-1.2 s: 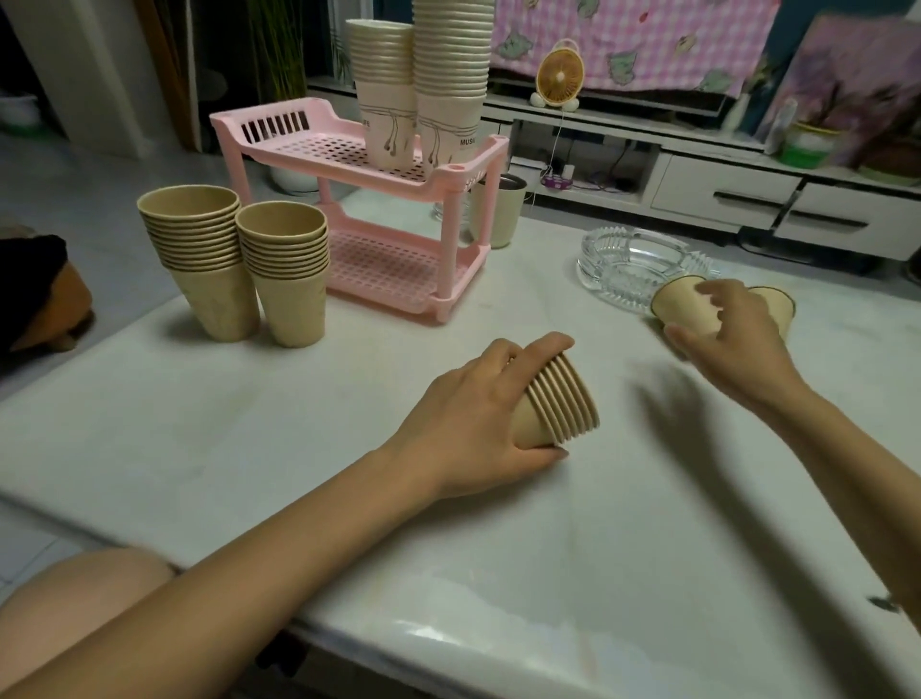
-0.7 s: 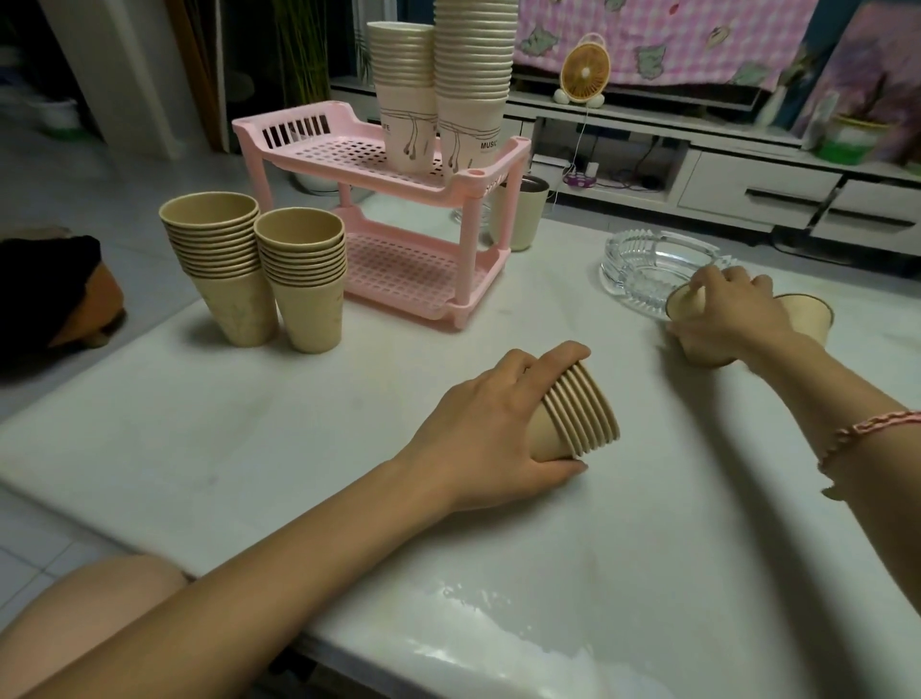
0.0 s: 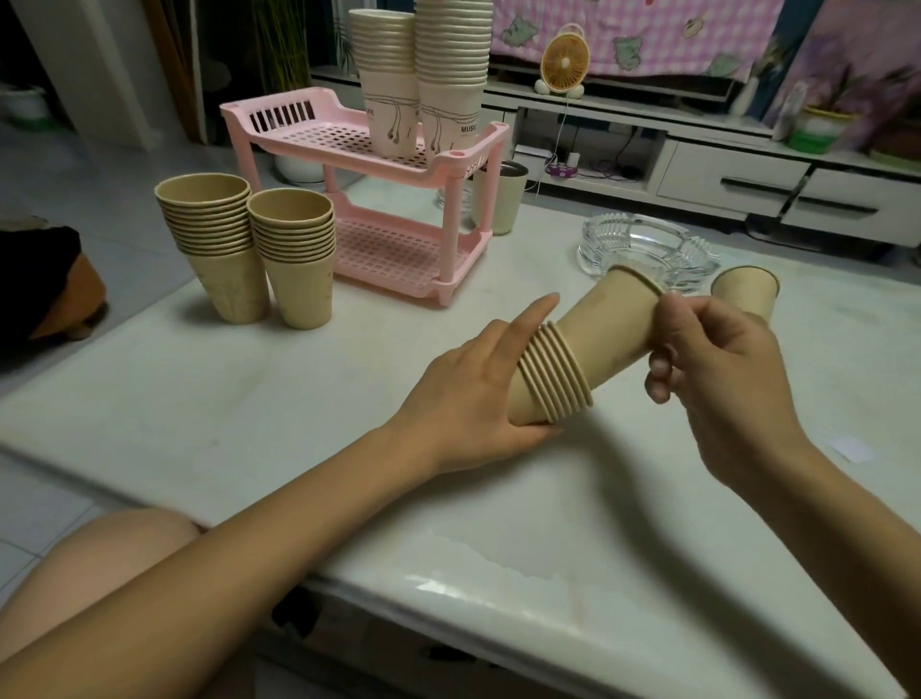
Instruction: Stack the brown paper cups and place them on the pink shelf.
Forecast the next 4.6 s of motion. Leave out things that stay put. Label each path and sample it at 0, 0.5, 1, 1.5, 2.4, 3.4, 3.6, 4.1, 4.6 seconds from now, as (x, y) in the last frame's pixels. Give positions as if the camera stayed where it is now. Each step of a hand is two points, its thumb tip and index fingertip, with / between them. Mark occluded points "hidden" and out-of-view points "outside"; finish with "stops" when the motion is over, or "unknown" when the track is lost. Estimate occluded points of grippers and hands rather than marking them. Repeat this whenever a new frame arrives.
stack of brown paper cups: (541, 379) (560, 394) (559, 384) (542, 379) (560, 420) (409, 282) (381, 275) (364, 266) (377, 274)
single brown paper cup: (744, 295) (744, 295) (732, 301) (657, 355) hidden hidden hidden hidden hidden
stack of brown paper cups: (219, 248) (219, 248) (219, 248) (219, 248) (219, 248) (219, 248) (215, 238) (232, 228) (233, 226)
left hand: (564, 426)/(558, 286) (570, 430)/(581, 321) (571, 419)/(574, 309) (565, 423)/(564, 303) (578, 482)/(560, 357) (192, 284)/(123, 249) (227, 277)/(169, 249) (262, 276)/(210, 246) (277, 256)/(215, 221)
right hand: (671, 291)/(651, 317) (690, 307)/(678, 323) (706, 292)/(772, 286) (639, 370)/(657, 311) (553, 452)/(609, 321) (359, 315)/(415, 278) (338, 307)/(393, 262) (327, 298)/(362, 244) (345, 302)/(414, 240)

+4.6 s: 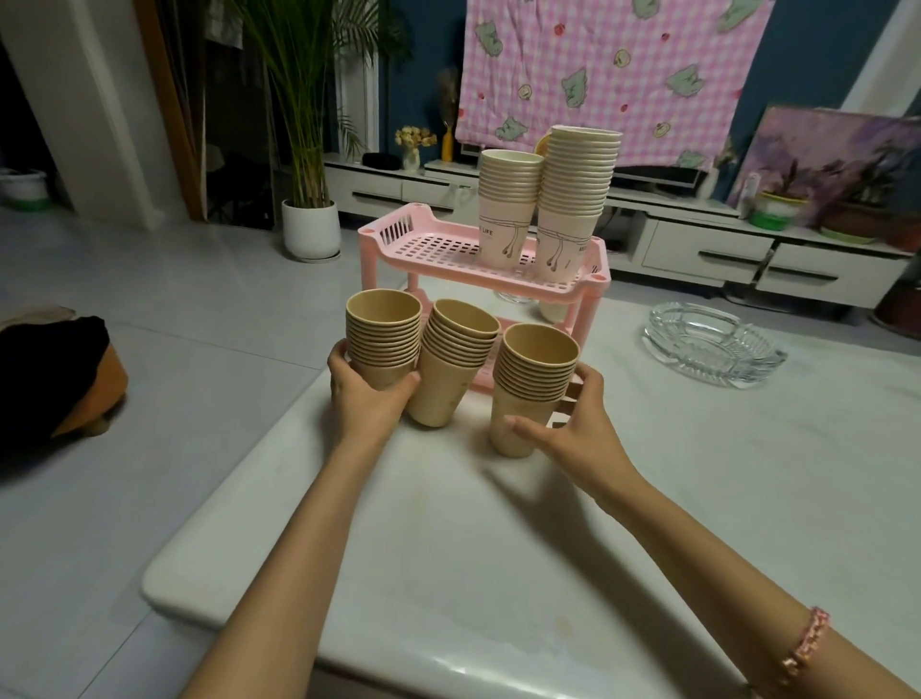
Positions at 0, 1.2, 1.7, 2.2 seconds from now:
stack of brown paper cups: (530, 389) (443, 308) (437, 310) (490, 315)
stack of brown paper cups: (383, 346) (362, 351) (362, 351) (409, 354)
stack of brown paper cups: (450, 363) (450, 363) (428, 385) (479, 383)
left hand: (418, 371)/(349, 336) (394, 368)/(335, 343) (396, 371)/(337, 345) (441, 384)/(387, 350)
right hand: (505, 420)/(558, 354) (404, 339)/(476, 260) (393, 357)/(454, 269) (450, 392)/(498, 343)

